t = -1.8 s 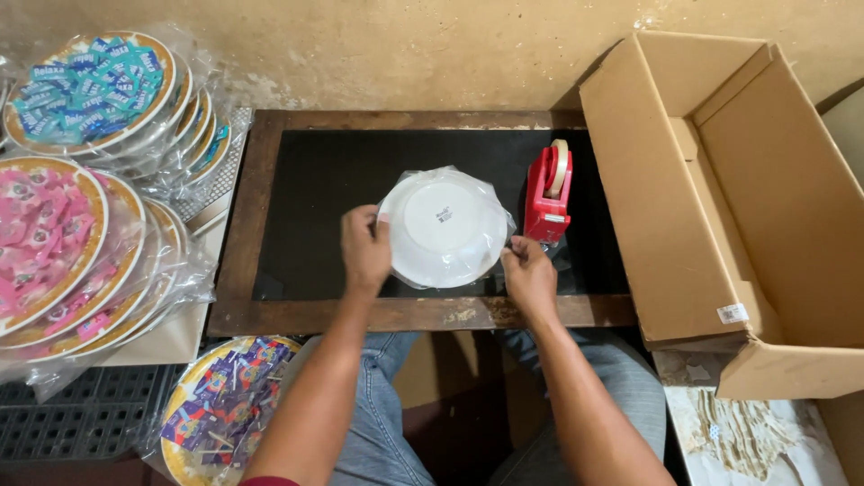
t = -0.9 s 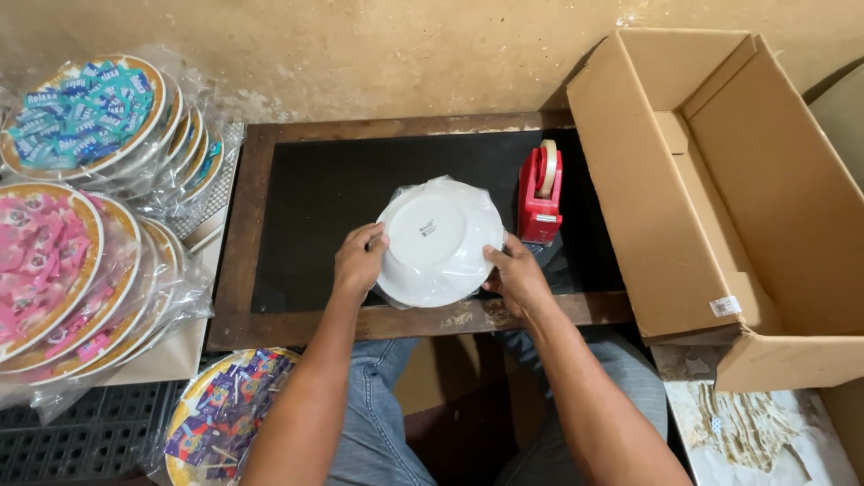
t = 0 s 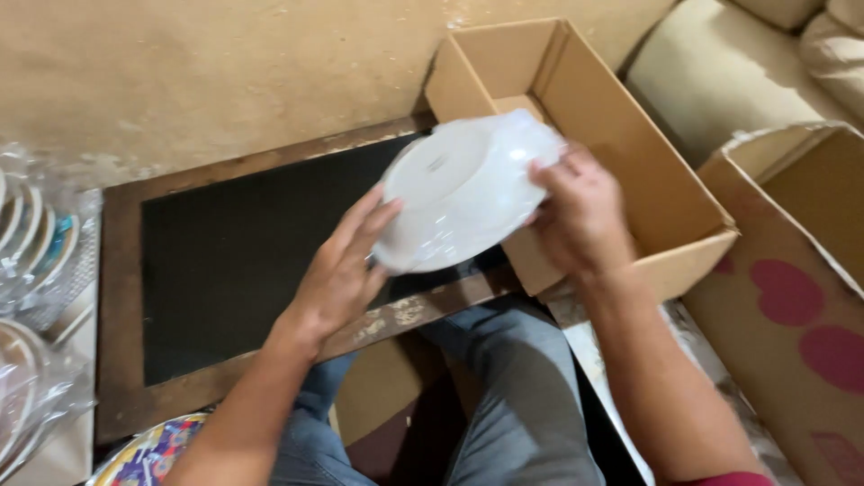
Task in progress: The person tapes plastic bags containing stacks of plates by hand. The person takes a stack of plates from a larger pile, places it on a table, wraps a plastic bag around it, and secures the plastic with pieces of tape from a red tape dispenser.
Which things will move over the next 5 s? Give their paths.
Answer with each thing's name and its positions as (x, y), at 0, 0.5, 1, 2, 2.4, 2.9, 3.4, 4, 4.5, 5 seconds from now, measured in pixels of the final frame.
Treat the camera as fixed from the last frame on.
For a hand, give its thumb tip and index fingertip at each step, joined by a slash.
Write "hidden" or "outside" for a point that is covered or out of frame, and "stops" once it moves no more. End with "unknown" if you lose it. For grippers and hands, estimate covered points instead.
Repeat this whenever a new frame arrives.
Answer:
white plate wrapped in taped plastic: (466, 189) (706, 164) (667, 222) (632, 243) (617, 247) stops
bagged plate with pink candies: outside outside outside outside outside outside outside outside outside (118, 262)
left hand: (386, 268)/(400, 208) (601, 227)/(625, 166) (586, 251)/(599, 226) (590, 288)/(603, 232) (548, 286)/(542, 217) (268, 332)/(239, 306) (177, 324)/(154, 308) outside outside (89, 326)/(61, 316)
right hand: (537, 168)/(542, 150) (838, 123)/(819, 115) (751, 182)/(722, 194) (664, 260)/(646, 224) (647, 224)/(638, 192) (312, 304)/(296, 290) (222, 301)/(217, 285) outside outside (242, 265)/(239, 241)

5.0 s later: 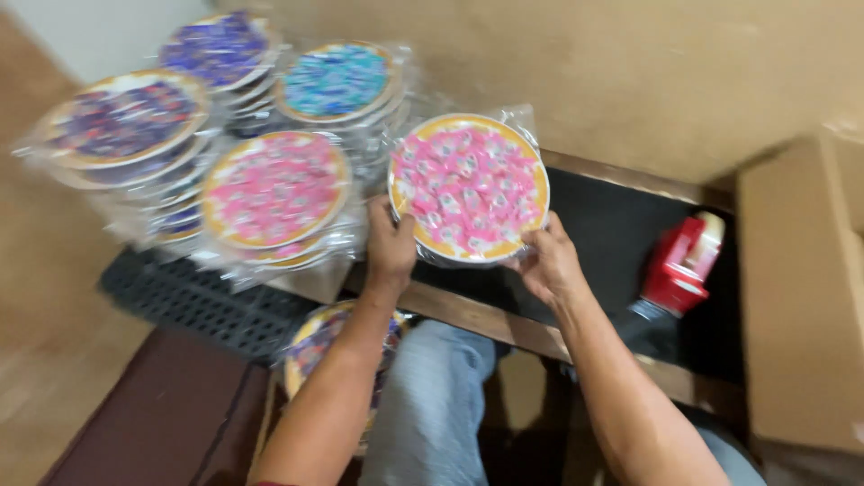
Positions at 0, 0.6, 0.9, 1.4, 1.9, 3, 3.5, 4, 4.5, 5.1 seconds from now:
bagged plate with pink candies: (468, 186) (595, 259) (594, 260) (636, 235) (648, 225) (634, 259) (625, 254) (614, 252) (624, 258) (632, 266)
left hand: (410, 216)/(398, 199) (514, 267)/(501, 249) (506, 263)/(497, 243) (526, 249)/(508, 231) (522, 228)/(519, 214) (522, 258)/(521, 247) (530, 254)/(534, 240) (509, 268)/(535, 250) (502, 342)/(532, 315) (540, 309)/(544, 306)
right hand: (524, 235)/(531, 216) (620, 299)/(623, 286) (610, 292)/(610, 283) (638, 260)/(641, 241) (600, 255)/(597, 222) (581, 293)/(597, 257) (612, 300)/(663, 264) (620, 302)/(631, 277) (627, 366)/(622, 341) (639, 372)/(624, 358)

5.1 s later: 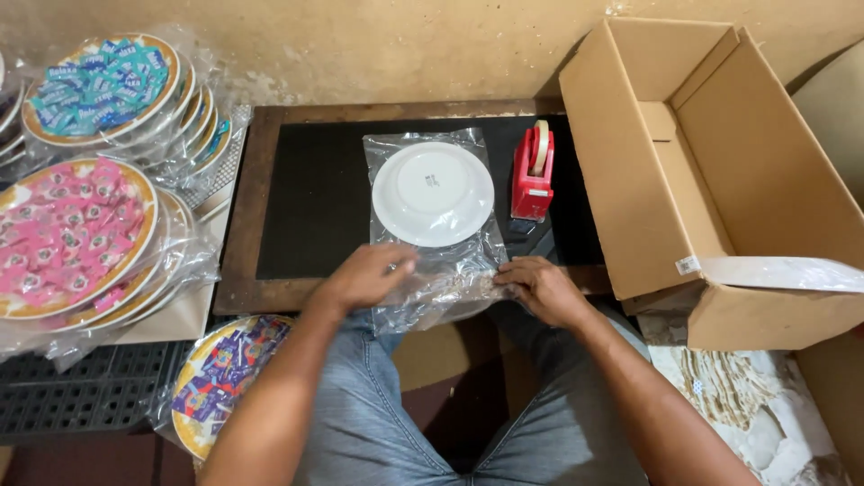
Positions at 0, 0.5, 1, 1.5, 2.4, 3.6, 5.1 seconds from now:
left hand: (407, 264)/(414, 260) (436, 243)/(453, 228) (433, 256)/(450, 237) (439, 266)/(443, 240) (432, 296)/(430, 262) (378, 251)/(360, 247) (407, 265)/(410, 261)
right hand: (512, 288)/(498, 280) (516, 299)/(512, 298) (513, 275)/(528, 262) (504, 294)/(521, 257) (464, 245)/(447, 230) (442, 277)/(432, 258) (439, 285)/(428, 258)

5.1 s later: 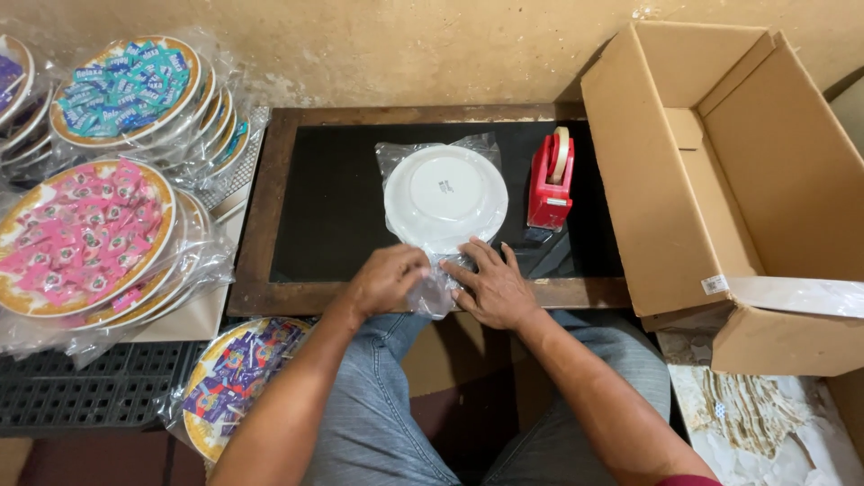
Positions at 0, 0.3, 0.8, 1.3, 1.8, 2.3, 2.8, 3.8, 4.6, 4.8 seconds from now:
left hand: (424, 273)/(427, 270) (457, 290)/(437, 241) (430, 271)/(440, 238) (424, 275)/(445, 261) (422, 281)/(446, 267) (440, 287)/(453, 260) (443, 291)/(456, 263) (452, 276)/(451, 265) (453, 272)/(450, 270) (450, 265)/(447, 269)
right hand: (455, 294)/(444, 266) (458, 295)/(453, 267) (459, 298)/(460, 261) (465, 293)/(463, 267) (492, 267)/(484, 218) (503, 281)/(485, 269) (493, 272)/(479, 258) (471, 262)/(470, 243) (477, 270)/(477, 268) (473, 263)/(472, 262)

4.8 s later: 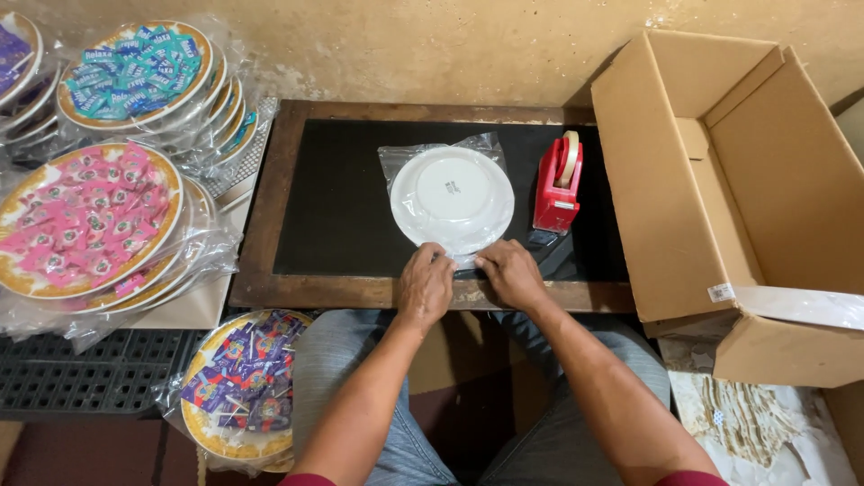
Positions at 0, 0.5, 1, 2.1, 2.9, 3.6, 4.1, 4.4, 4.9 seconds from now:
left hand: (455, 265)/(450, 268) (456, 268)/(454, 260) (457, 264)/(448, 268) (459, 257)/(450, 256) (457, 259)/(455, 228) stops
right hand: (477, 264)/(476, 262) (479, 271)/(475, 258) (475, 262)/(479, 261) (476, 251)/(480, 250) (476, 251)/(482, 252) (478, 261)/(485, 241) (481, 251)/(485, 250) (480, 249)/(486, 248) (539, 212)/(583, 200)

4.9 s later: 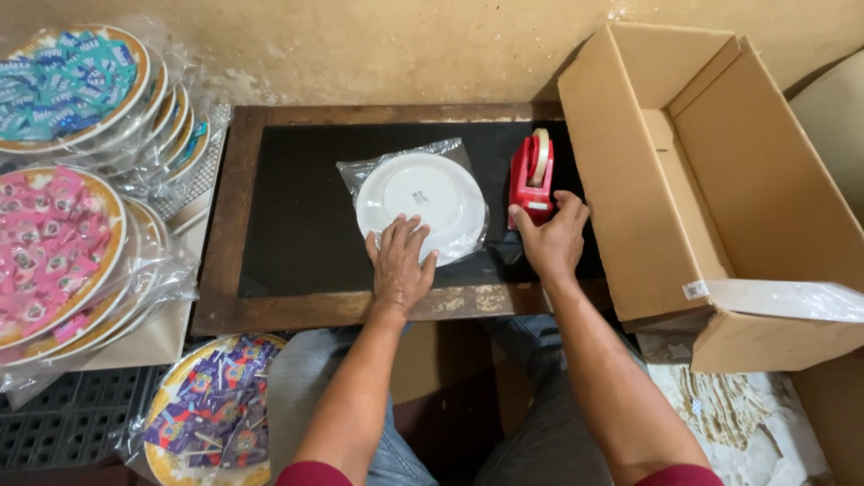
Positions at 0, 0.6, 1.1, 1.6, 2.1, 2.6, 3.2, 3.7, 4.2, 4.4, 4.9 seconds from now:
right hand: (515, 211)/(559, 197) (550, 193)/(550, 198) (553, 201)/(559, 202) (549, 210)/(546, 217) (494, 233)/(487, 232) (451, 249)/(449, 243) (445, 258)/(446, 246) (445, 253)/(458, 232) (445, 250)/(461, 239) stops

